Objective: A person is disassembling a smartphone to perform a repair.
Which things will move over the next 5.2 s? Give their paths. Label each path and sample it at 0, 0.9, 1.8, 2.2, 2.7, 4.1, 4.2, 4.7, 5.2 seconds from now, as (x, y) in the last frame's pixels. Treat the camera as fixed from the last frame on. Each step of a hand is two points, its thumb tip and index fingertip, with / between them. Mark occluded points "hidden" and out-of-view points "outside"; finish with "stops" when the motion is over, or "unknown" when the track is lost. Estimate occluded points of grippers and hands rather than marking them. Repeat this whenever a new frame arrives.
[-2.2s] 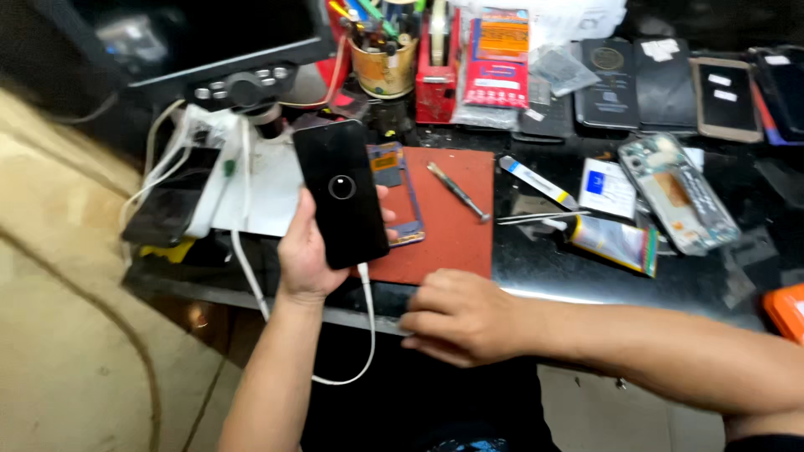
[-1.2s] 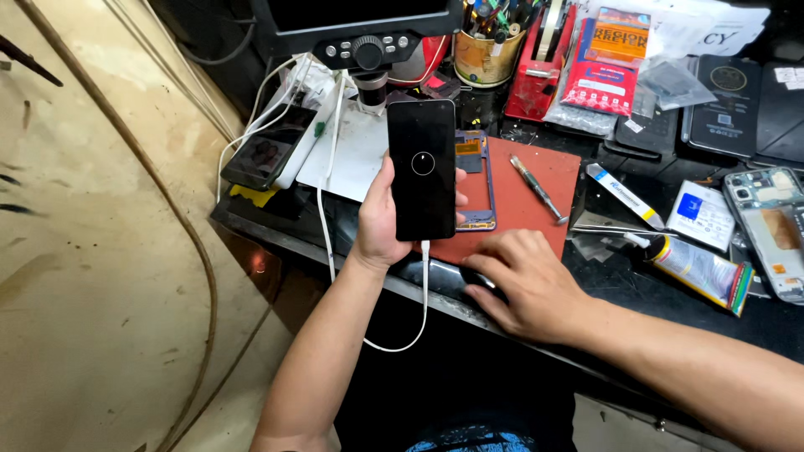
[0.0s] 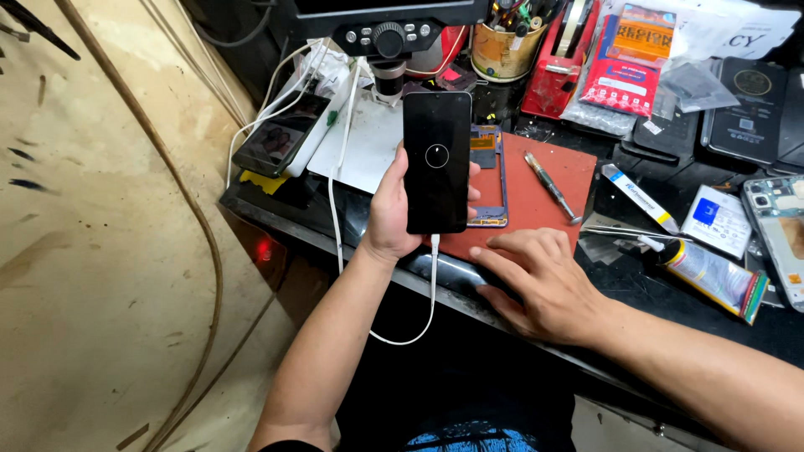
left hand: (409, 152)/(448, 140) (408, 148)/(457, 146) (413, 158)/(447, 146) (404, 154)/(473, 163) (406, 155)/(473, 162) (416, 159)/(448, 146) (415, 157)/(448, 144) (416, 157)/(451, 145) (414, 157)/(444, 141)

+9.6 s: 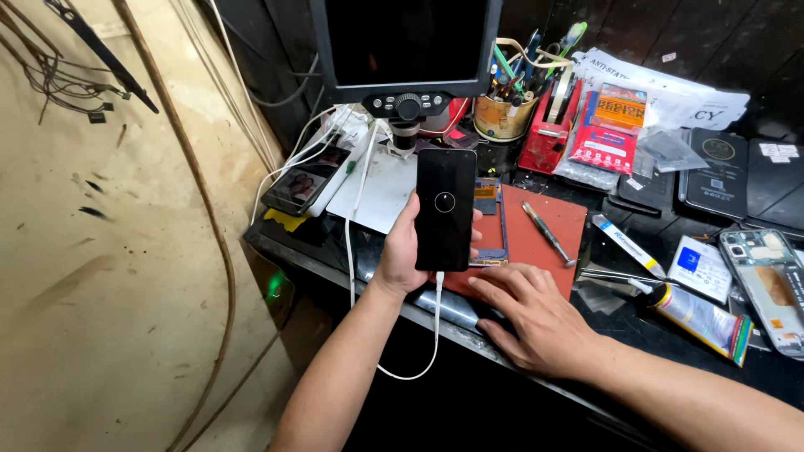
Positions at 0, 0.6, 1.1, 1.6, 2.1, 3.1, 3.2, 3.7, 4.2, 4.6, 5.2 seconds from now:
black smartphone with charging icon: (445, 208) (445, 210) (444, 212) (443, 211) (443, 211) (458, 215) (458, 217) (463, 216) (476, 215) stops
left hand: (415, 193)/(473, 203) (414, 193)/(472, 202) (415, 195)/(471, 201) (413, 194)/(469, 202) (412, 194)/(469, 202) (431, 197)/(477, 201) (436, 205)/(464, 192) (441, 202)/(467, 184) (441, 192)/(467, 179) (387, 194)/(368, 171) (316, 213)/(265, 161)
right hand: (479, 324)/(470, 282) (480, 325)/(471, 287) (481, 325)/(473, 286) (478, 324)/(469, 288) (479, 326)/(474, 284) (500, 289)/(501, 238) (501, 261)/(512, 207) (473, 222)/(472, 197) (484, 212)/(483, 190) (494, 206)/(496, 182) (494, 213)/(492, 190)

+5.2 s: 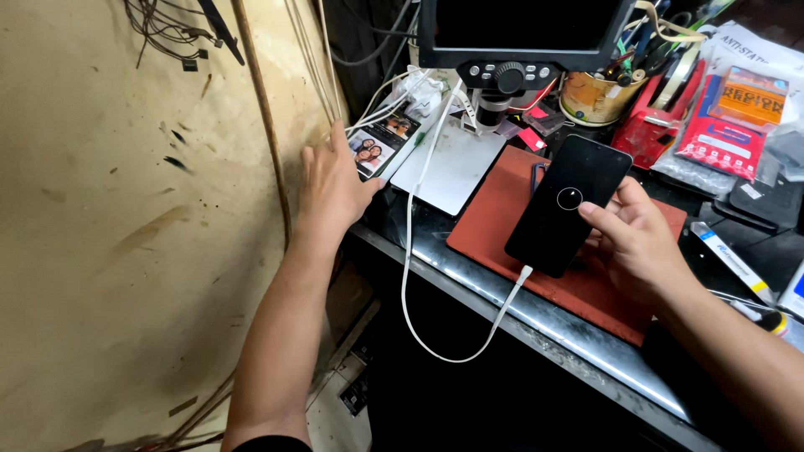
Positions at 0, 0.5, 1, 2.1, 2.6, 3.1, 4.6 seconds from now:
left hand: (382, 183)/(336, 122) (379, 184)/(337, 115) (375, 183)/(333, 123) (407, 173)/(376, 132) outside outside (541, 178)/(580, 166)
right hand: (585, 205)/(584, 179) (587, 205)/(589, 179) (589, 206)/(592, 178) (590, 204)/(599, 181) (592, 206)/(601, 182) (594, 209)/(599, 185) (576, 197)/(575, 182)

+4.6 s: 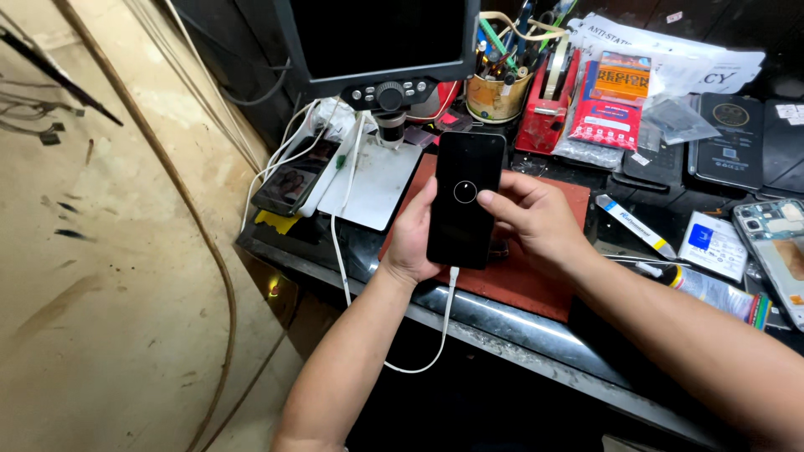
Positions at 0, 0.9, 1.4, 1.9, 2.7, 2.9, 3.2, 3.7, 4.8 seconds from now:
left hand: (440, 184)/(473, 168) (431, 182)/(480, 190) (430, 179)/(481, 190) (434, 183)/(480, 191) (435, 184)/(466, 184) (429, 181)/(487, 199) stops
right hand: (477, 196)/(476, 182) (550, 152)/(545, 138) (591, 224)/(592, 213) (544, 254)/(561, 229) (505, 374)/(540, 359) (513, 357)/(551, 349) (526, 365)/(564, 350) (547, 378)/(586, 357) (551, 366)/(592, 355)

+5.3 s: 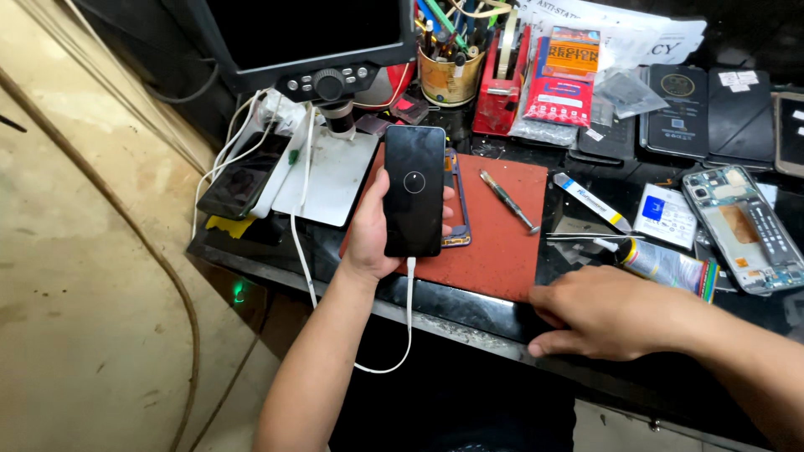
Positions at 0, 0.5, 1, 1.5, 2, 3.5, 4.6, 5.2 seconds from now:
black smartphone with charging icon: (415, 191) (414, 189) (413, 190) (413, 191) (414, 190) (415, 193) (398, 185) (393, 184)
left hand: (382, 169)/(446, 186) (381, 167)/(444, 183) (380, 169)/(442, 182) (380, 169)/(443, 183) (390, 176)/(414, 165) (382, 172)/(443, 177) (362, 169)/(426, 167) (357, 168)/(421, 168)
right hand: (532, 354)/(562, 327) (542, 359)/(574, 327) (528, 339)/(561, 322) (527, 343)/(554, 320) (513, 350)/(547, 327) (517, 364)/(553, 339) (496, 352)/(527, 336) (495, 354)/(527, 337)

